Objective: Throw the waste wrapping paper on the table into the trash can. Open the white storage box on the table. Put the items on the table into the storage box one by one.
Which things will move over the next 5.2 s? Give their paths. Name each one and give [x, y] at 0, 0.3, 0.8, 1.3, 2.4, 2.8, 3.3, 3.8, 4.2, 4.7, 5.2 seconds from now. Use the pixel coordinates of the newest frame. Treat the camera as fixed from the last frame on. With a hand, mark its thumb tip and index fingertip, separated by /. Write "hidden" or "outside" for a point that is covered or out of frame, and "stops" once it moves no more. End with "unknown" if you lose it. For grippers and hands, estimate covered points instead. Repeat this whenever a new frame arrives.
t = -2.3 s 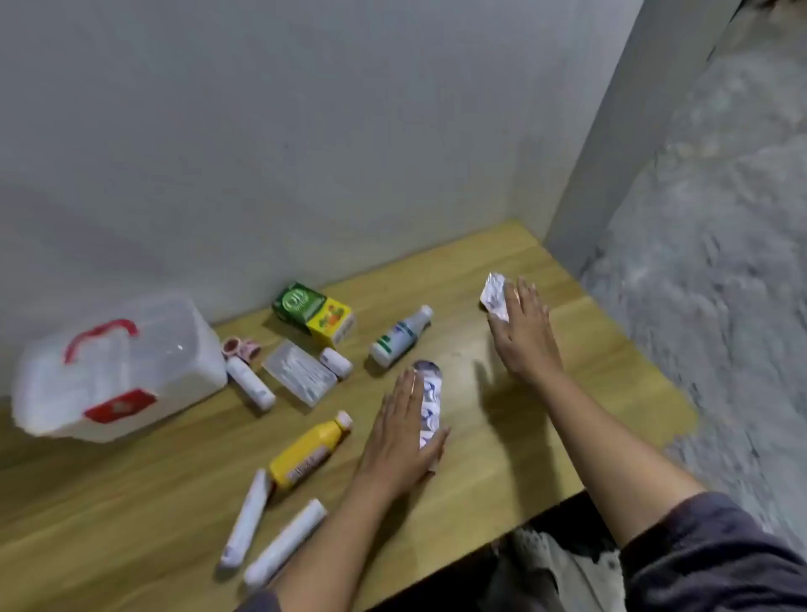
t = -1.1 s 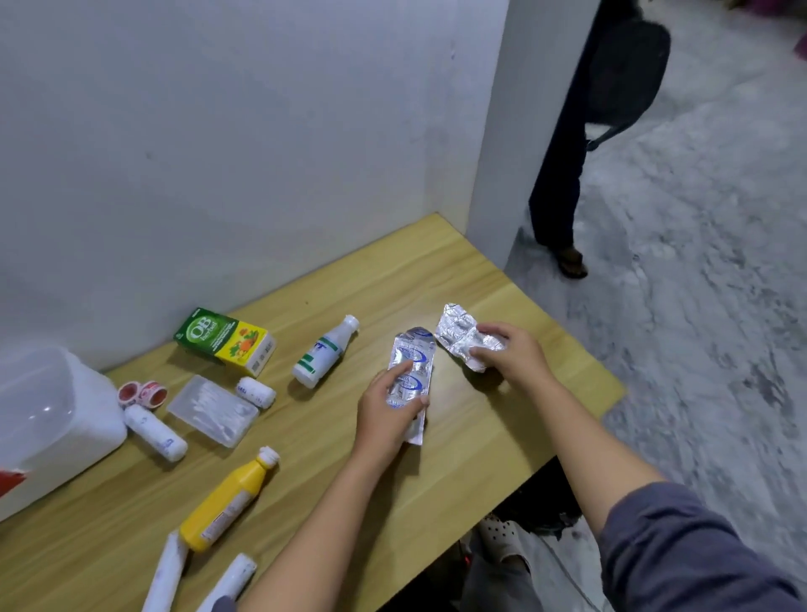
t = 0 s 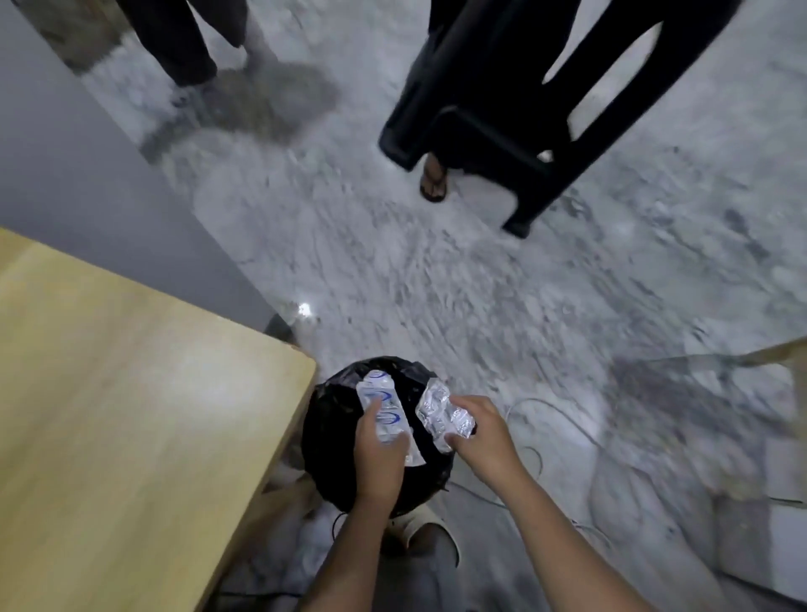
silver foil wrapper with blue print: [388, 415] [356, 413] hidden hidden hidden hidden hidden hidden hidden hidden hidden
crumpled silver foil wrapper: [443, 414] [401, 424] hidden hidden hidden hidden hidden hidden hidden hidden hidden
left hand: [403, 442]/[384, 405] [398, 429]/[370, 403] [444, 378]/[418, 348] [157, 316]/[97, 170] unknown
right hand: [449, 441]/[449, 403] [417, 441]/[419, 409] [464, 369]/[467, 341] [393, 206]/[382, 157] unknown

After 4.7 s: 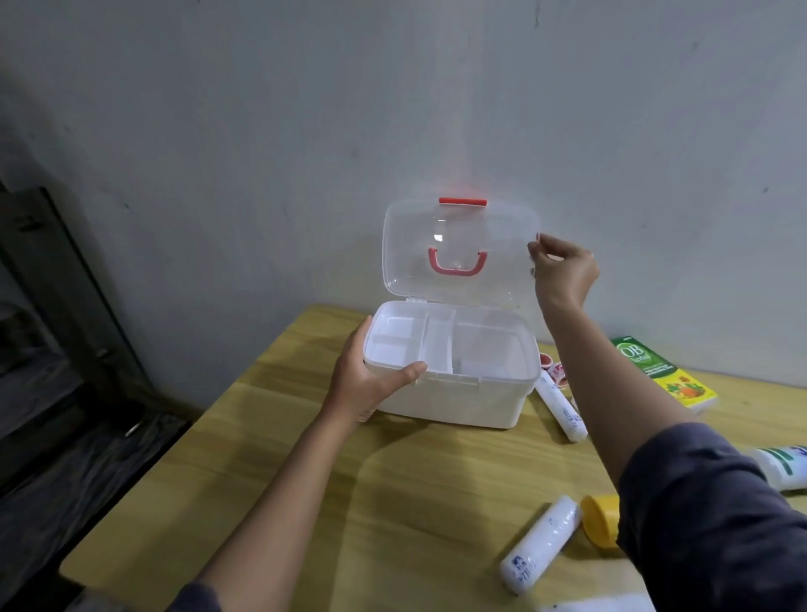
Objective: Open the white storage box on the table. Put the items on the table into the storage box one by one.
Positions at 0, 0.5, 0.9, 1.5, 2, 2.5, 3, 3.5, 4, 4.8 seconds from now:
green and yellow carton: [664, 375] [664, 375] [648, 342] [516, 340] [483, 359] [474, 362] [483, 375] stops
clear cotton swab case: [625, 427] [625, 427] [625, 427] [625, 427] [625, 427] [625, 427] [625, 427] [625, 427] [623, 396] [513, 325]
left hand: [425, 368]/[375, 315] [428, 369]/[382, 318] [441, 376]/[383, 321] [434, 371]/[386, 319] [436, 372]/[390, 317] [437, 372]/[392, 320] [434, 370]/[386, 324] [427, 365]/[373, 332] stops
right hand: [530, 242]/[535, 236] [633, 377]/[676, 350] [639, 359]/[682, 338] [527, 348]/[526, 295] [472, 374]/[469, 332] [471, 371]/[465, 352] [503, 349]/[498, 344] [625, 416]/[632, 388] [626, 429]/[651, 391] [526, 351]/[521, 301]

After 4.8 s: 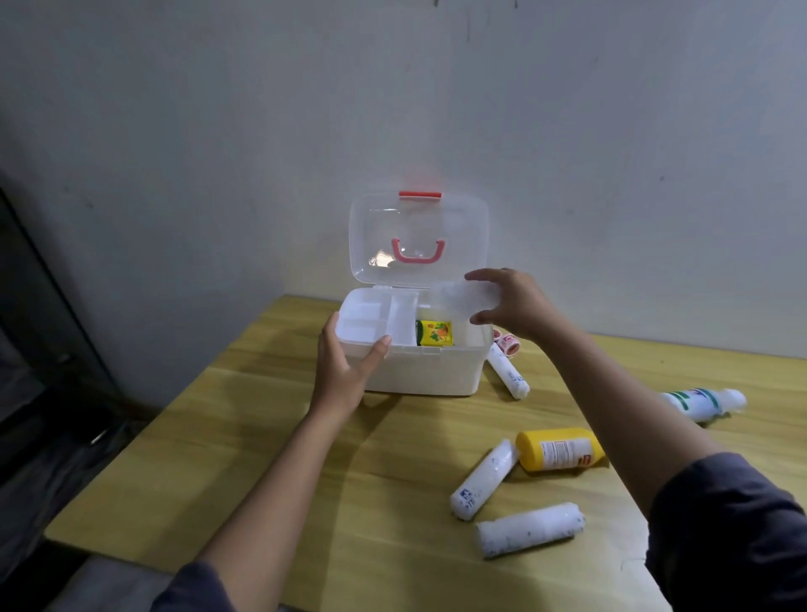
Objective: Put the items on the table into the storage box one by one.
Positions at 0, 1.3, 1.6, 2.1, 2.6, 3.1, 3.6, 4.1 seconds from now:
clear cotton swab case: [462, 299] [446, 323] [438, 324] [433, 327] stops
yellow bottle with white cap: [561, 449] [561, 449] [561, 449] [561, 449] [561, 449] [561, 449] [576, 431] [482, 309]
right hand: [473, 320]/[467, 278] [460, 337]/[439, 323] [466, 340]/[430, 326] [441, 339]/[426, 319] [434, 329]/[429, 319] [504, 349]/[494, 329] [579, 458]/[568, 415] [476, 318]/[489, 297]

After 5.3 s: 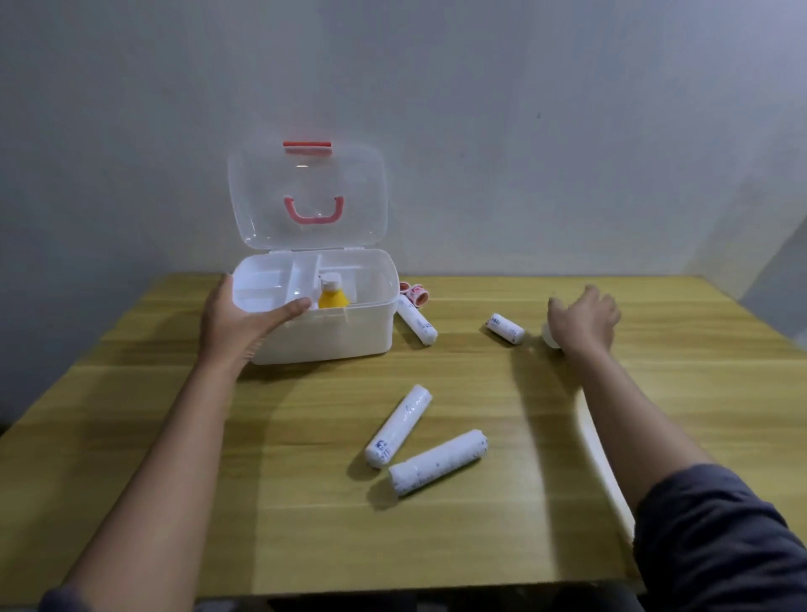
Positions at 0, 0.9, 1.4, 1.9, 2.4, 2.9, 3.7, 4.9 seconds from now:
white bottle with green label: [554, 333] [436, 218] [371, 264] [361, 281] [362, 287] [370, 286] stops
white bandage roll with blue logo: [398, 425] [398, 425] [398, 425] [398, 425] [398, 425] [398, 425] [407, 354] [359, 265]
large white bandage roll: [438, 462] [438, 462] [438, 462] [438, 462] [438, 462] [438, 462] [419, 371] [389, 284]
left hand: [308, 300]/[260, 276] [312, 300]/[260, 277] [309, 299]/[253, 280] [309, 300]/[251, 276] [312, 298]/[260, 283] [302, 298]/[225, 280] [304, 301]/[226, 283] [307, 315]/[266, 279]
right hand: [557, 301]/[587, 297] [414, 226]/[438, 202] [360, 269]/[369, 250] [344, 286]/[360, 280] [348, 300]/[361, 288] [378, 360]/[376, 325] [374, 392]/[396, 366] [356, 257]/[357, 250]

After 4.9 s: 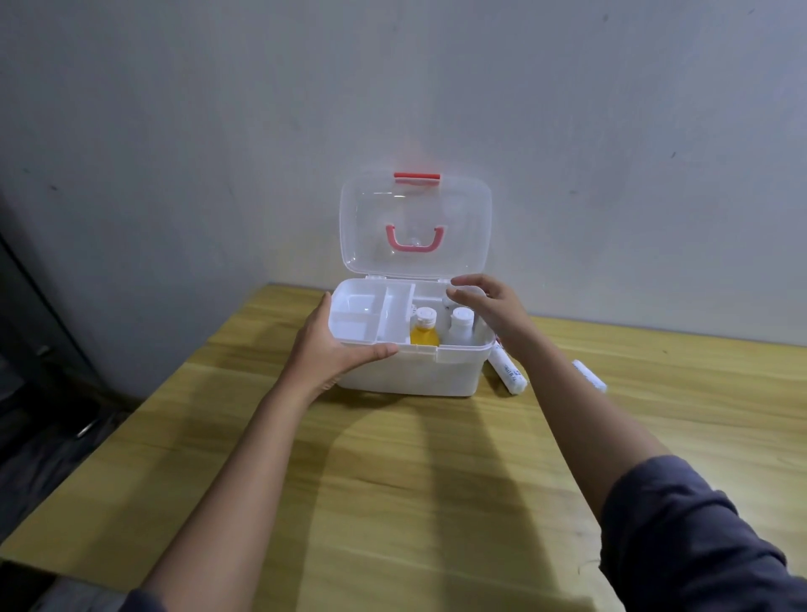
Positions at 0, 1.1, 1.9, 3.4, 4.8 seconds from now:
medium white bandage roll: [507, 370] [506, 362] [552, 318] [382, 294] [395, 323]
short white bandage roll: [590, 376] hidden [571, 338] [347, 330] [347, 330]
left hand: [397, 348]/[360, 305] [411, 350]/[359, 304] [416, 351]/[357, 310] [394, 360]/[363, 309] [374, 342]/[340, 302]
right hand: [450, 291]/[449, 283] [502, 360]/[515, 357] [548, 321]/[540, 317] [399, 320]/[389, 285] [512, 336]/[519, 315]

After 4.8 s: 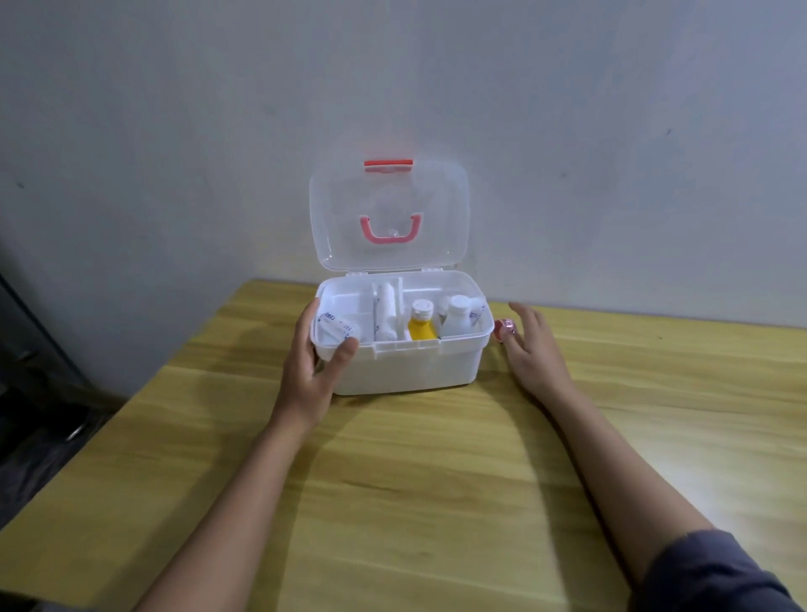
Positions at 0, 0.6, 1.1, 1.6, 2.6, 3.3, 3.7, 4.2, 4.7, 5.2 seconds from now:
red and white tape roll: [506, 329] [509, 315] [511, 303] [337, 283] [353, 284] [353, 300] stops
right hand: [504, 327]/[511, 305] [475, 323]/[463, 313] [503, 302]/[501, 293] [328, 285]/[329, 270] [335, 307]/[352, 273] [352, 306]/[352, 295] [350, 302]/[351, 296] [345, 300]/[358, 296] [340, 302]/[359, 302] [420, 209]/[420, 214]

